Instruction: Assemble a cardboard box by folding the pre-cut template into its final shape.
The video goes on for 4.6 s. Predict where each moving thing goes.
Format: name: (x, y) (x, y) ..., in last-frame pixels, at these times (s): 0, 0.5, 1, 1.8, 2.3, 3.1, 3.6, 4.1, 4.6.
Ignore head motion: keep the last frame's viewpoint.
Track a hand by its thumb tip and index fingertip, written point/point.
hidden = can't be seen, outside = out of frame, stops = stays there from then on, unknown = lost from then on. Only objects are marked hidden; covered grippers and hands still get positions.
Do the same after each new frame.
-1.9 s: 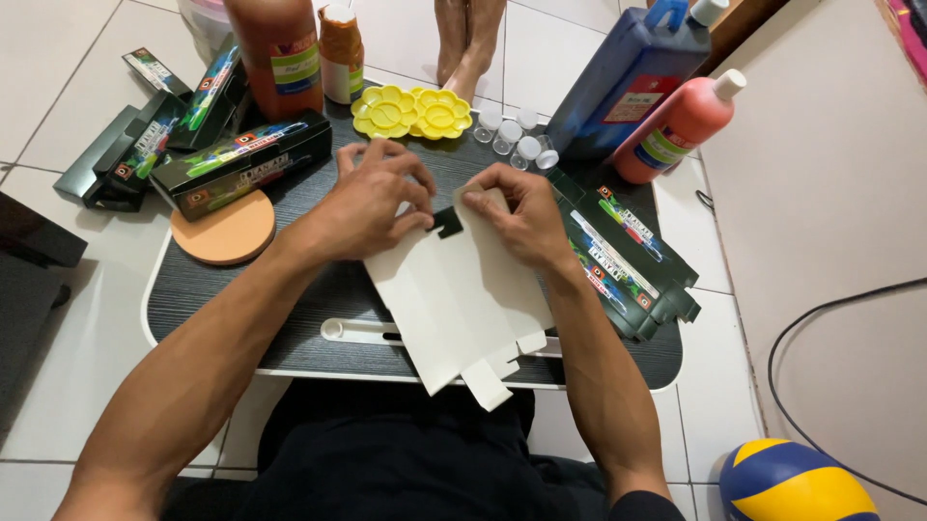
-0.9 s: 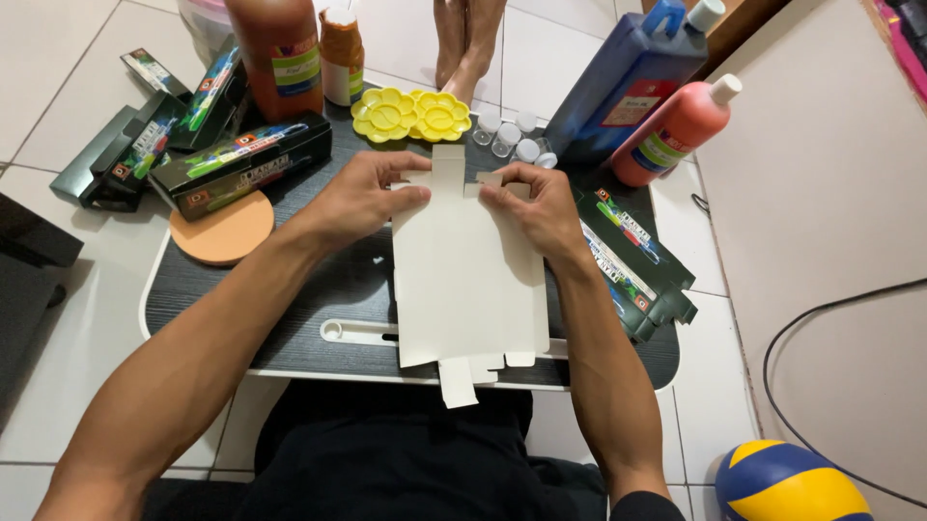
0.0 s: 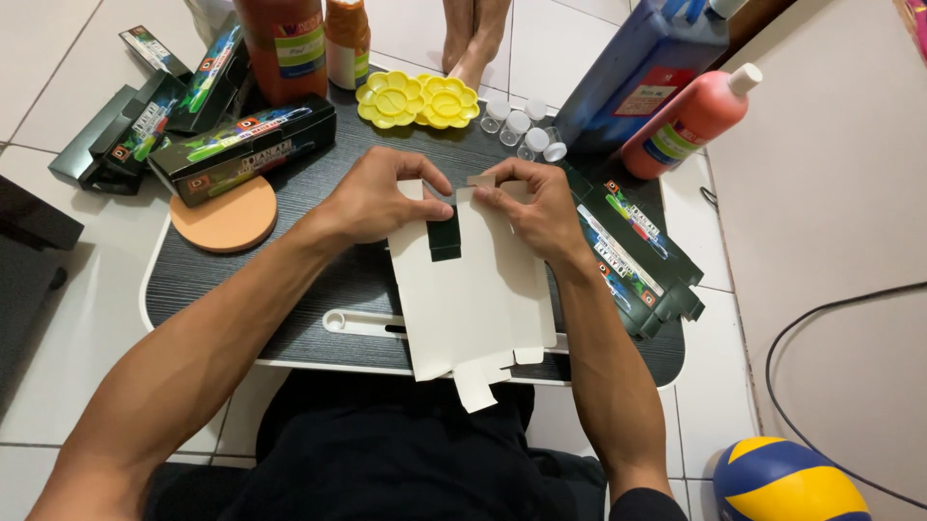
dark green printed cardboard box template with white inside: (471, 285) (474, 283) (469, 285) (470, 288) (471, 289) (476, 263) (482, 268) (482, 265) (474, 262)
left hand: (446, 212)/(451, 189) (449, 208)/(454, 182) (457, 212)/(455, 194) (441, 170)/(446, 158) (437, 184)/(437, 166) (428, 186)/(434, 165) (441, 218)/(447, 192) (436, 197)/(436, 173) (454, 219)/(454, 159)
right hand: (472, 190)/(475, 184) (477, 187)/(481, 181) (476, 188)/(478, 182) (477, 191)/(479, 185) (472, 195)/(475, 189) (493, 177)/(498, 170) (497, 179)/(504, 172) (496, 176)/(503, 169) (491, 173)/(499, 167)

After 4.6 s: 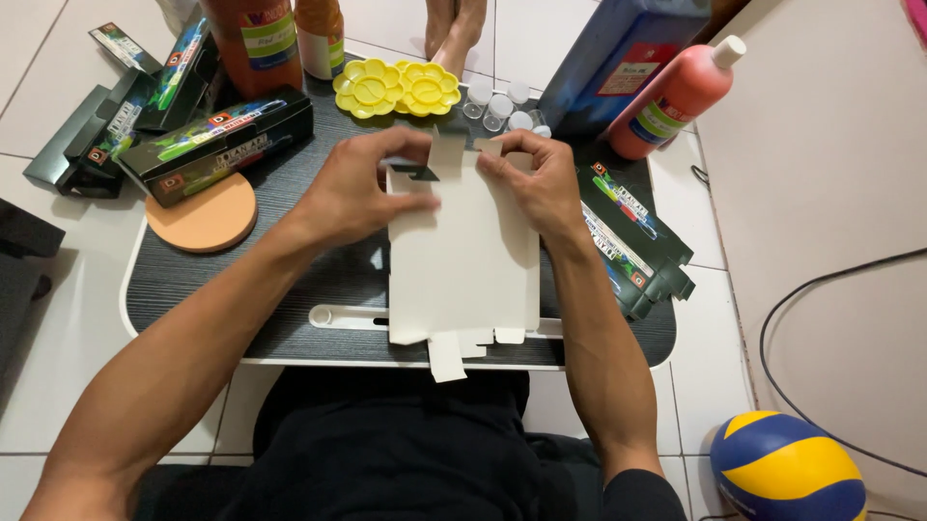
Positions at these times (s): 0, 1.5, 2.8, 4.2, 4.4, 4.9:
dark green printed cardboard box template with white inside: (463, 249) (448, 190) (455, 181) (413, 228) (412, 222) (417, 219)
left hand: (440, 205)/(437, 143) (415, 125)/(438, 125) (459, 156)/(448, 171) (376, 268)/(371, 268) (363, 248)/(367, 236) (373, 255)/(382, 227)
right hand: (477, 157)/(485, 150) (476, 147)/(473, 145) (481, 134)/(487, 136) (473, 268)/(470, 270) (475, 254)/(470, 235) (473, 253)/(464, 229)

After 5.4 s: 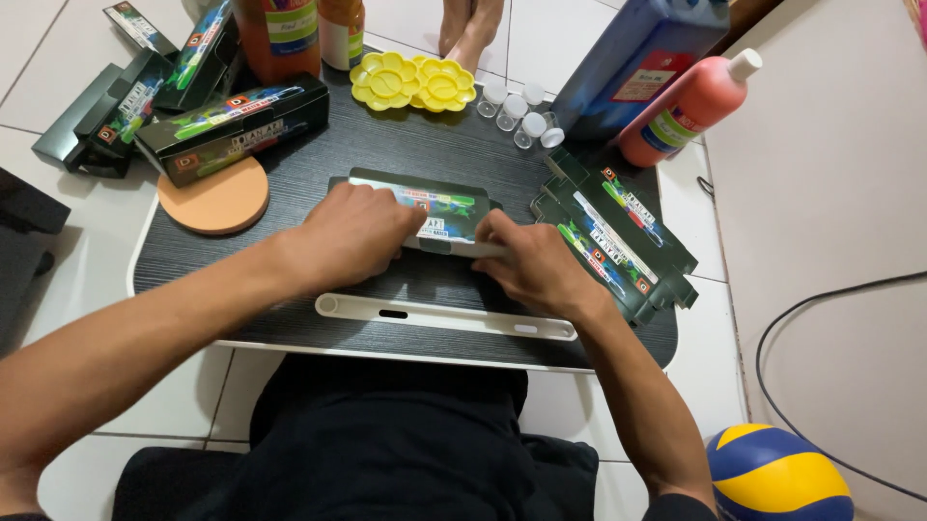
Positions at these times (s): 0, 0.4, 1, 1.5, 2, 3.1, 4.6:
dark green printed cardboard box template with white inside: (420, 214) (425, 220) (453, 146) (459, 183) (459, 200) (447, 231) (439, 228)
left hand: (391, 250)/(401, 230) (396, 243)/(393, 189) (412, 175)/(424, 138) (443, 225)/(432, 139) (475, 248)/(439, 137) (466, 200)/(435, 110) (453, 178)/(426, 101)
right hand: (482, 264)/(486, 242) (471, 244)/(473, 187) (510, 160)/(522, 122) (484, 199)/(506, 139) (472, 154)/(496, 122) (482, 161)/(481, 121) (467, 161)/(469, 115)

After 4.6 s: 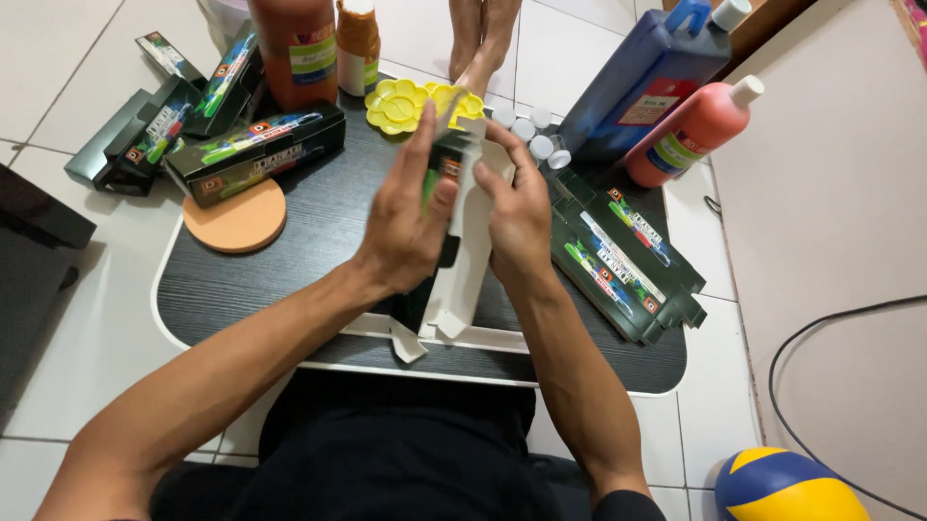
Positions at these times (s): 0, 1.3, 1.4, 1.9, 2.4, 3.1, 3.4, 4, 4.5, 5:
dark green printed cardboard box template with white inside: (450, 232) (440, 231) (441, 231) (448, 239) (456, 250) (492, 247) (507, 209) (496, 154) stops
left hand: (466, 183)/(442, 110) (468, 173)/(450, 121) (451, 157)/(451, 122) (455, 163)/(457, 132) (472, 179)/(461, 135) (470, 192)/(466, 165) (472, 204)/(466, 167) (419, 169)/(395, 142) (430, 172)/(407, 154) (435, 177)/(411, 154)
right hand: (479, 169)/(482, 125) (496, 149)/(492, 141) (498, 148)/(496, 139) (491, 155)/(481, 150) (474, 162)/(471, 152) (497, 143)/(497, 137) (482, 116)/(482, 116) (515, 188)/(504, 198) (505, 166)/(501, 186) (499, 155)/(489, 182)

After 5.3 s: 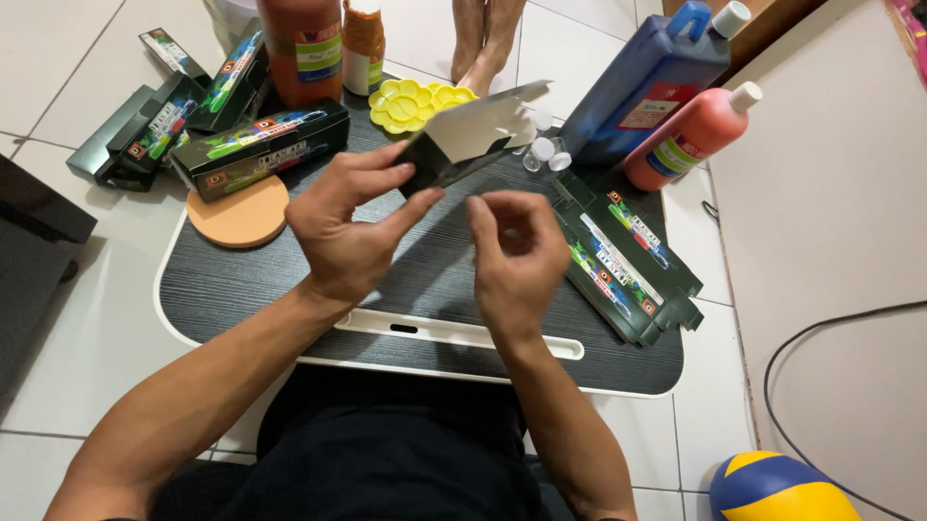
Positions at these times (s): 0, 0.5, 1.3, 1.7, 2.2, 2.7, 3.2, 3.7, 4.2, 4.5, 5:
dark green printed cardboard box template with white inside: (466, 139) (475, 132) (445, 180) (439, 176) (429, 169) (460, 232) (452, 215) (466, 187) (473, 226) (482, 237) (501, 247)
left hand: (442, 188)/(413, 165) (450, 198)/(430, 193) (444, 172)/(454, 157) (449, 191)/(453, 165) (451, 214)/(441, 168) (460, 234)/(472, 200) (477, 262)/(484, 203) (517, 245)/(511, 182) (469, 179)/(479, 129) (477, 174)/(470, 129) (485, 190)/(476, 141)
right hand: (473, 197)/(484, 197) (443, 195)/(440, 203) (494, 276)/(488, 299) (498, 268)/(501, 270) (502, 255)/(495, 228) (531, 228)/(518, 193) (545, 200)/(524, 169) (527, 191)/(565, 170) (504, 167)/(513, 154) (472, 171)/(497, 143) (490, 168)/(500, 151)

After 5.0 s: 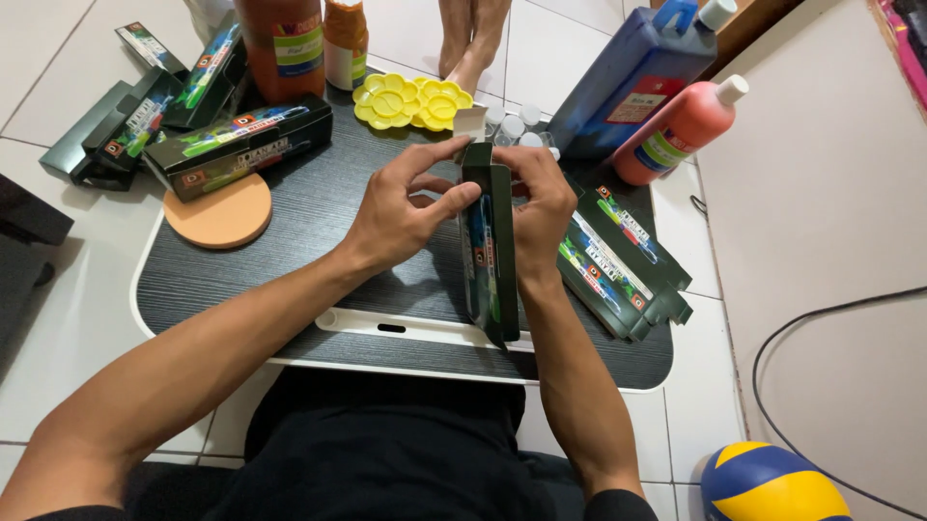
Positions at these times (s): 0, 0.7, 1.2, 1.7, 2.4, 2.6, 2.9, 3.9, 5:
dark green printed cardboard box template with white inside: (490, 243) (480, 244) (485, 248) (487, 251) (489, 261) (502, 257) (494, 229) (455, 177) (451, 146)
left hand: (472, 186)/(463, 136) (472, 180)/(464, 140) (460, 178)/(471, 147) (463, 177)/(464, 123) (467, 185)/(471, 160) (474, 193)/(478, 159) (465, 179)/(464, 153) (434, 203)/(434, 202) (432, 232)/(444, 232)
right hand: (477, 164)/(487, 147) (506, 165)/(495, 152) (484, 175)/(483, 160) (488, 186)/(489, 169) (474, 187)/(472, 176) (501, 178)/(501, 173) (507, 186)/(514, 160) (483, 227)/(479, 212) (447, 227)/(453, 221)

